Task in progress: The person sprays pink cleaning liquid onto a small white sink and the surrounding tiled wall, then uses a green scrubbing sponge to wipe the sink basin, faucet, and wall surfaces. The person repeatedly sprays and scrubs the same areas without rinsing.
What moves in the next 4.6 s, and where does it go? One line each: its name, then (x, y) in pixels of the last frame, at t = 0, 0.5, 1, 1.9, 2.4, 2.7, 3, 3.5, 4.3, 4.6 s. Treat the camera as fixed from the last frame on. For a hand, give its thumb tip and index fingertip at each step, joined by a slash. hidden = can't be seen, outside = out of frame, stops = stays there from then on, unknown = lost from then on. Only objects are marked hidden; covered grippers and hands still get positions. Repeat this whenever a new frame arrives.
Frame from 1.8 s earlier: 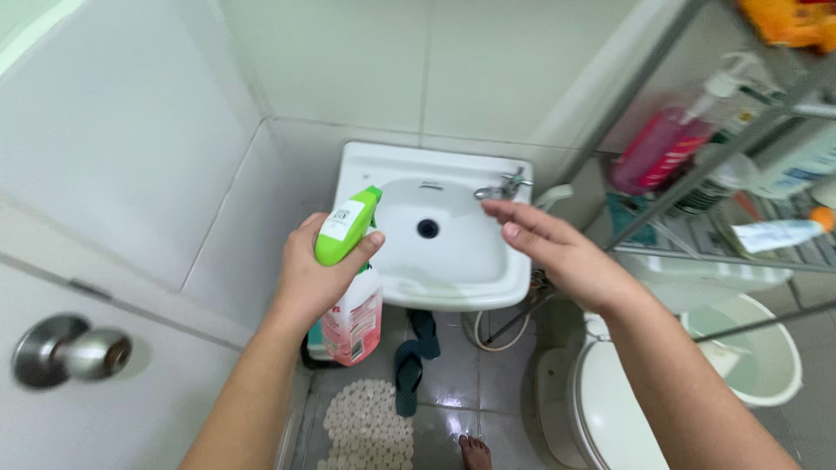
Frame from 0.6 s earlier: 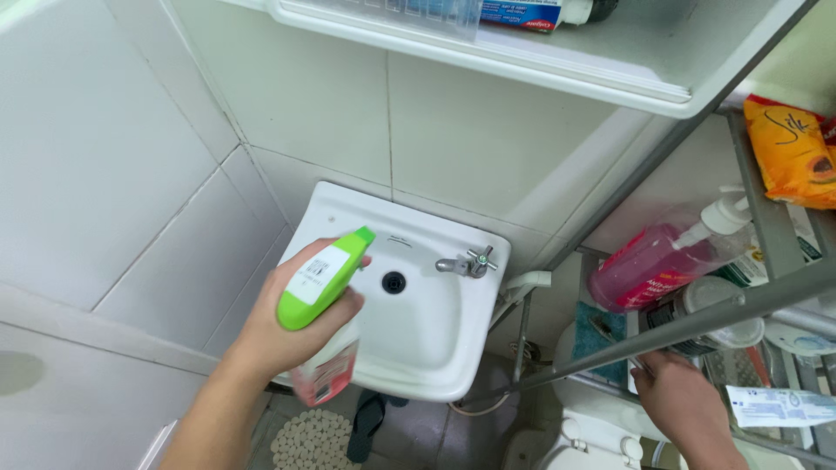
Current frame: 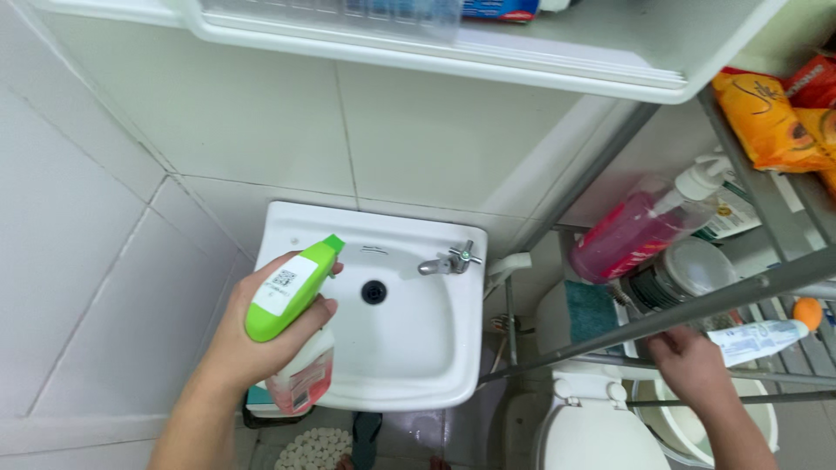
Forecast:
spray bottle with green trigger head: (298, 329) (286, 320) (299, 311) (280, 313) (285, 314) (293, 318) (295, 342) (335, 329) (352, 316) (345, 316)
white toothbrush with dark bristles: (632, 313) (633, 316) (614, 308) stops
left hand: (329, 306)/(333, 271) (320, 299)/(326, 266) (337, 293)/(343, 256) (309, 305)/(322, 270) (314, 300)/(323, 265) (320, 311)/(336, 276) (322, 329)/(344, 296) (358, 325)/(357, 315) (378, 309)/(392, 285) (373, 311)/(393, 288)
right hand: (651, 339)/(657, 338) (642, 333)/(647, 319) (611, 330)/(627, 328) (425, 269)/(431, 252) (425, 267)/(426, 247) (458, 264)/(456, 248) (480, 267)/(473, 255) (493, 258)/(491, 249) (446, 274)/(444, 255) (405, 274)/(395, 266)

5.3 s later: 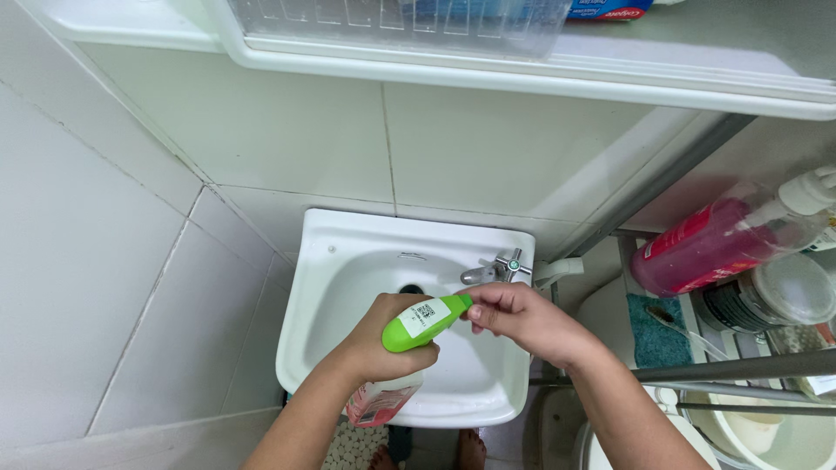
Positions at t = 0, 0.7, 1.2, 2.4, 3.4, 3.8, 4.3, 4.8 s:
spray bottle with green trigger head: (402, 352) (404, 363) (407, 306) (384, 304) (435, 287) (447, 288) (410, 293) (377, 286)
left hand: (431, 350)/(435, 331) (431, 368)/(443, 342) (439, 305)/(447, 268) (417, 299)/(420, 279) (456, 296)/(470, 272) (469, 294)/(480, 262) (429, 300)/(440, 276) (401, 288)/(414, 260)
right hand: (469, 313)/(452, 304) (475, 322)/(477, 333) (526, 254)/(511, 259) (579, 247)/(572, 248) (488, 249)/(491, 259) (594, 231)/(596, 234) (588, 249)/(583, 251) (587, 256)/(584, 258)

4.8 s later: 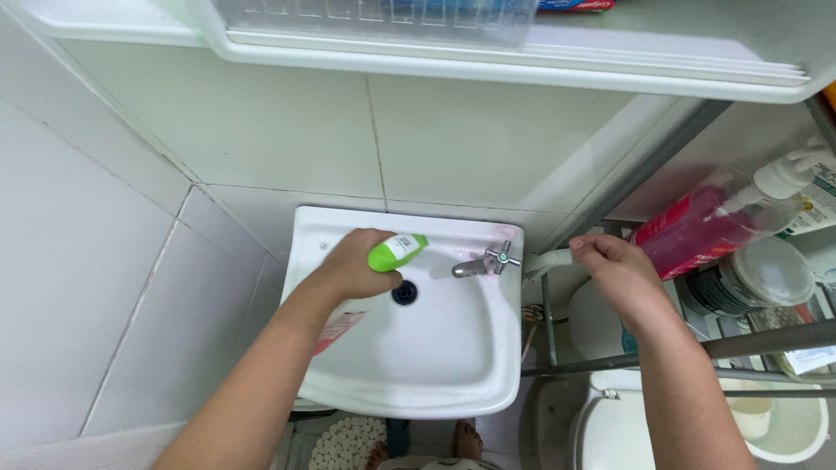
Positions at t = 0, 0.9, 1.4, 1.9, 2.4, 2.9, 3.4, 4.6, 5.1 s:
spray bottle with green trigger head: (370, 279) (236, 306) (242, 290) (278, 268) (332, 287) (337, 289) (330, 279) (419, 280) (447, 285)
left hand: (394, 281)/(406, 253) (260, 293)/(260, 267) (270, 268)/(270, 230) (300, 255)/(296, 218) (352, 287)/(351, 262) (354, 289)/(353, 258) (349, 272)/(346, 238) (435, 290)/(436, 259) (464, 294)/(467, 265)
right hand: (575, 243)/(572, 245) (465, 229)/(466, 230) (485, 223)/(487, 221) (500, 232)/(496, 232) (509, 236)/(505, 237) (522, 241)/(519, 241) (508, 238)/(507, 239) (552, 222)/(550, 223) (553, 224)/(550, 225)

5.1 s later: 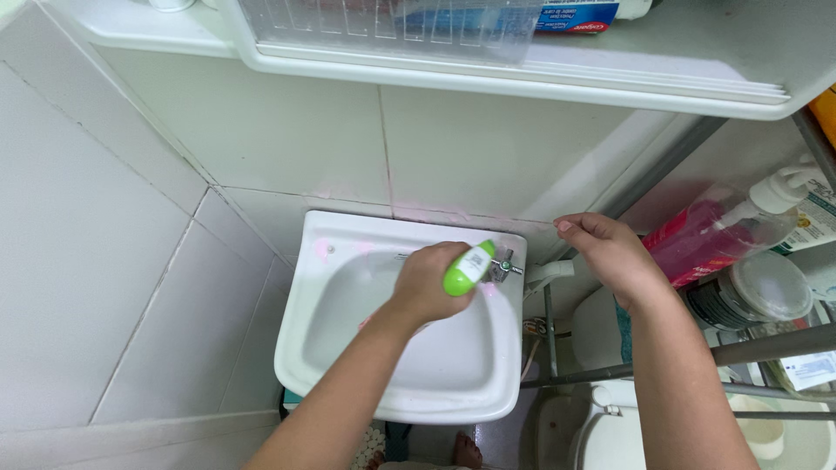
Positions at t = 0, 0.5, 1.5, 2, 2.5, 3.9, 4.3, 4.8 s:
spray bottle with green trigger head: (455, 279) (379, 279) (267, 283) (213, 344) (231, 329) (251, 348) (238, 412) (314, 419)
left hand: (471, 289)/(475, 261) (394, 283)/(396, 247) (290, 254)/(275, 224) (241, 316)/(241, 284) (253, 300)/(244, 272) (267, 350)/(272, 320) (258, 411)/(264, 376) (332, 424)/(344, 399)
right hand: (560, 224)/(556, 225) (565, 221)/(561, 223) (546, 221)/(547, 223) (511, 245)/(509, 248) (470, 257)/(467, 258) (462, 266)/(463, 264) (456, 264)/(457, 262) (459, 270)/(458, 265)

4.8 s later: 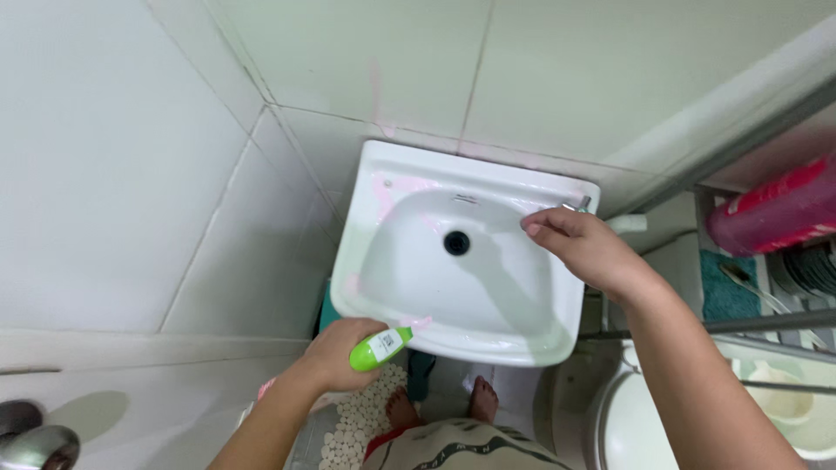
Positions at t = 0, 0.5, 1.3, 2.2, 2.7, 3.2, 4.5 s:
spray bottle with green trigger head: (359, 362) (372, 311) (336, 353) (401, 379) (501, 381) (516, 344) (407, 198)
left hand: (378, 369)/(388, 347) (391, 319)/(405, 283) (354, 363)/(366, 320) (418, 392)/(427, 353) (520, 395)/(529, 371) (550, 336)/(555, 306) (421, 197)/(423, 176)
right hand: (531, 230)/(525, 225) (506, 265)/(501, 256) (593, 320)/(579, 307) (653, 364)/(633, 346) (675, 375)/(655, 354) (679, 365)/(658, 347) (620, 293)/(605, 283)

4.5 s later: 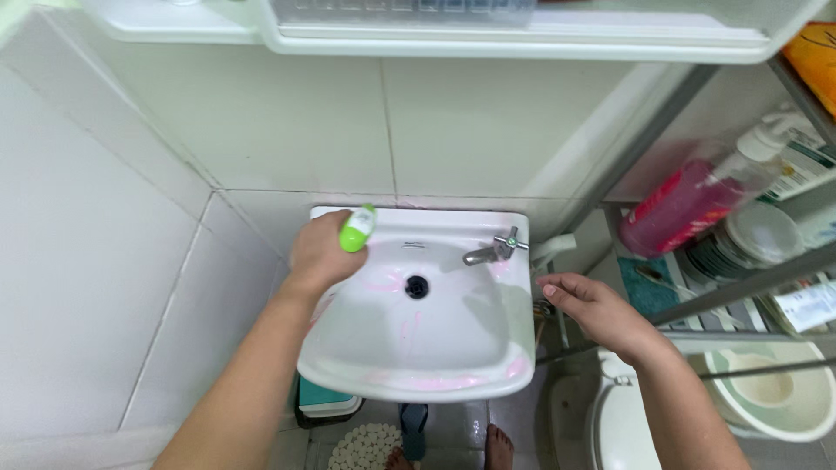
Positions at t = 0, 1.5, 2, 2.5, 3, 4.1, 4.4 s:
spray bottle with green trigger head: (345, 251) (403, 320) (382, 264) (340, 287) (280, 271) (226, 328) (221, 308)
left hand: (356, 247)/(355, 229) (420, 324)/(423, 297) (395, 262)/(392, 235) (361, 268)/(350, 234) (301, 242)/(281, 204) (235, 284)/(214, 275) (226, 264)/(205, 255)
right hand: (546, 291)/(538, 285) (546, 272)/(535, 268) (555, 283)/(546, 282) (540, 289)/(531, 288) (513, 267)/(505, 264) (517, 266)/(507, 263) (481, 257)/(475, 254)

